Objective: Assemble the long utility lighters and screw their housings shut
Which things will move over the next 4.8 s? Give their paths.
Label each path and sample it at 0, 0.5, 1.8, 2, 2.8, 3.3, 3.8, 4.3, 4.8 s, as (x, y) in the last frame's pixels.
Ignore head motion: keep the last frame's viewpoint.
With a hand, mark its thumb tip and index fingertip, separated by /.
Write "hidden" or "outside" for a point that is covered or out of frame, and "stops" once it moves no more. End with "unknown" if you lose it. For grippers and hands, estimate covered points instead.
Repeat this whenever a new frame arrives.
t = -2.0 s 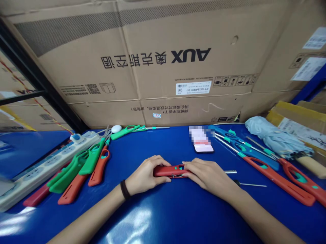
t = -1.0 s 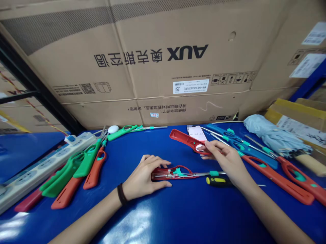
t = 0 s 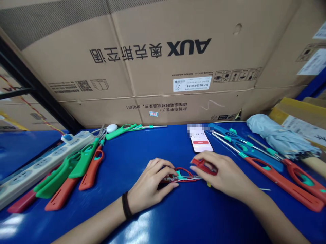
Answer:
red lighter housing cover: (209, 168) (205, 179) (201, 178) (202, 179) (202, 180) (206, 183) stops
left hand: (177, 184)/(178, 177) (175, 181)/(178, 178) (174, 181)/(176, 178) (174, 181)/(176, 179) (173, 182)/(175, 184) stops
right hand: (196, 166)/(196, 163) (195, 178)/(190, 177) (191, 178)/(188, 179) (191, 178)/(187, 178) (195, 181)/(188, 180) (199, 184)/(190, 182) (199, 185)/(187, 183) stops

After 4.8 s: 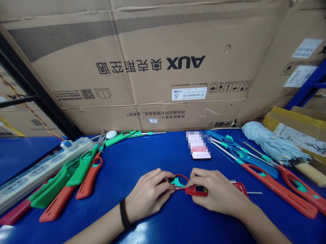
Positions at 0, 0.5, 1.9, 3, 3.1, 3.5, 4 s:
red lighter housing cover: (204, 192) (204, 187) (204, 186) (203, 186) (203, 186) (200, 187) (200, 187)
right hand: (197, 192)/(186, 191) (193, 186)/(189, 186) (194, 187)/(189, 186) (189, 187)/(188, 186) (190, 187)/(187, 186) (187, 190)/(185, 188) (189, 186)/(185, 186)

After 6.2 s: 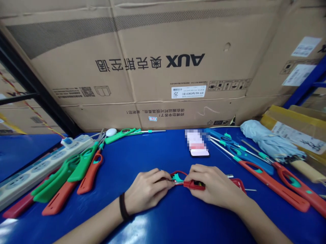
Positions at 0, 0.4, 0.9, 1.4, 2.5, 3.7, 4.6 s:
red lighter housing cover: (202, 186) (200, 189) (200, 191) (198, 191) (207, 176) (210, 172) (204, 186)
left hand: (169, 186)/(175, 186) (168, 185)/(175, 183) (168, 185)/(174, 186) (170, 186)/(174, 186) (167, 186)/(169, 188) (161, 169)/(164, 170) (171, 192)/(173, 186)
right hand: (193, 186)/(185, 186) (190, 190)/(178, 186) (190, 191)/(178, 186) (189, 191)/(179, 187) (196, 173)/(190, 171) (196, 169)/(195, 169) (189, 181)/(187, 182)

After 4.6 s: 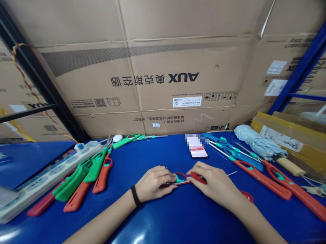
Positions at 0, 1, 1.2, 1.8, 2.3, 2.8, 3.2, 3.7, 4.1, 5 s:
red utility lighter body with metal nozzle: (181, 180) (184, 178) (185, 175) (182, 176) (182, 176) (185, 175) (185, 175) (184, 174) (182, 175) (182, 172)
red lighter housing cover: (204, 180) (221, 184) (221, 168) (171, 155) (173, 171) (175, 174) (175, 174) (174, 174) (172, 175) (171, 172)
left hand: (176, 187)/(178, 183) (174, 183)/(180, 181) (181, 178)/(184, 173) (169, 166)/(169, 149) (170, 181)/(172, 169) (171, 183)/(171, 171) (171, 183)/(172, 170) (169, 181)/(169, 172) (170, 184)/(169, 173) (168, 180)/(164, 174)
right hand: (191, 176)/(189, 177) (206, 181)/(207, 183) (204, 164)/(213, 174) (185, 142)/(181, 155) (188, 153)/(185, 157) (187, 158)/(186, 162) (186, 164)/(186, 166) (183, 178)/(179, 167) (181, 178)/(177, 169) (177, 175)/(177, 174)

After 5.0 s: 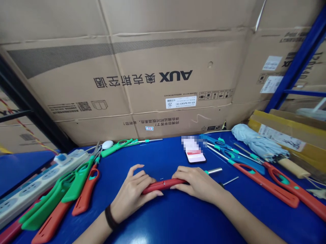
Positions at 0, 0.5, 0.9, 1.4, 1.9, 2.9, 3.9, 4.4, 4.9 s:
red utility lighter body with metal nozzle: (178, 182) (180, 177) (178, 178) (174, 181) (173, 181) (178, 186) (178, 190) (184, 191) (187, 185)
red lighter housing cover: (166, 183) (167, 180) (165, 182) (162, 183) (160, 185) (169, 186) (168, 191) (174, 192) (177, 185)
left hand: (162, 193)/(157, 186) (158, 189)/(158, 183) (159, 189)/(158, 185) (157, 180)/(160, 173) (162, 195)/(165, 182) (165, 197)/(165, 181) (156, 179)/(157, 184) (163, 180)/(162, 181) (159, 179)/(159, 181)
right hand: (173, 186)/(172, 184) (179, 183)/(176, 172) (177, 182)/(176, 178) (172, 180)/(169, 171) (173, 182)/(175, 181) (178, 194)/(177, 184) (181, 204)/(176, 186) (188, 202)/(183, 185) (189, 196)/(185, 180)

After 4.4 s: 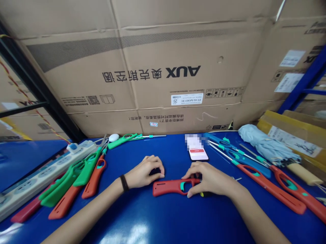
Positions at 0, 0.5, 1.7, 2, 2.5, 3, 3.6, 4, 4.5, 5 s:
red utility lighter body with metal nozzle: (184, 186) (188, 181) (185, 179) (185, 179) (185, 178) (184, 176) (196, 187) (193, 186) (189, 188) (187, 187)
red lighter housing cover: (175, 186) (178, 180) (176, 179) (176, 178) (176, 177) (176, 174) (188, 188) (187, 187) (184, 188) (183, 188)
black and yellow screwdriver: (214, 189) (214, 189) (214, 189) (214, 189) (214, 189) (215, 187) (189, 155) (184, 161) (178, 164) (176, 168)
tiny metal screw: (162, 176) (161, 175) (160, 173) (159, 174) (159, 175) (166, 180) (175, 188) (169, 188) stops
left hand: (164, 174)/(163, 175) (160, 173)/(160, 175) (159, 172)/(160, 176) (157, 174)/(159, 176) (155, 175)/(160, 178) (154, 176)/(160, 171) (169, 204)/(174, 191) (169, 204)/(174, 182) (170, 206)/(173, 183) (171, 206)/(172, 185)
right hand: (187, 197)/(184, 181) (189, 191)/(186, 176) (186, 190)/(185, 176) (187, 190)/(184, 175) (186, 188)/(184, 175) (214, 198)/(209, 183) (192, 155)/(191, 147) (186, 164)/(186, 153) (180, 168)/(180, 158) (177, 173)/(178, 159)

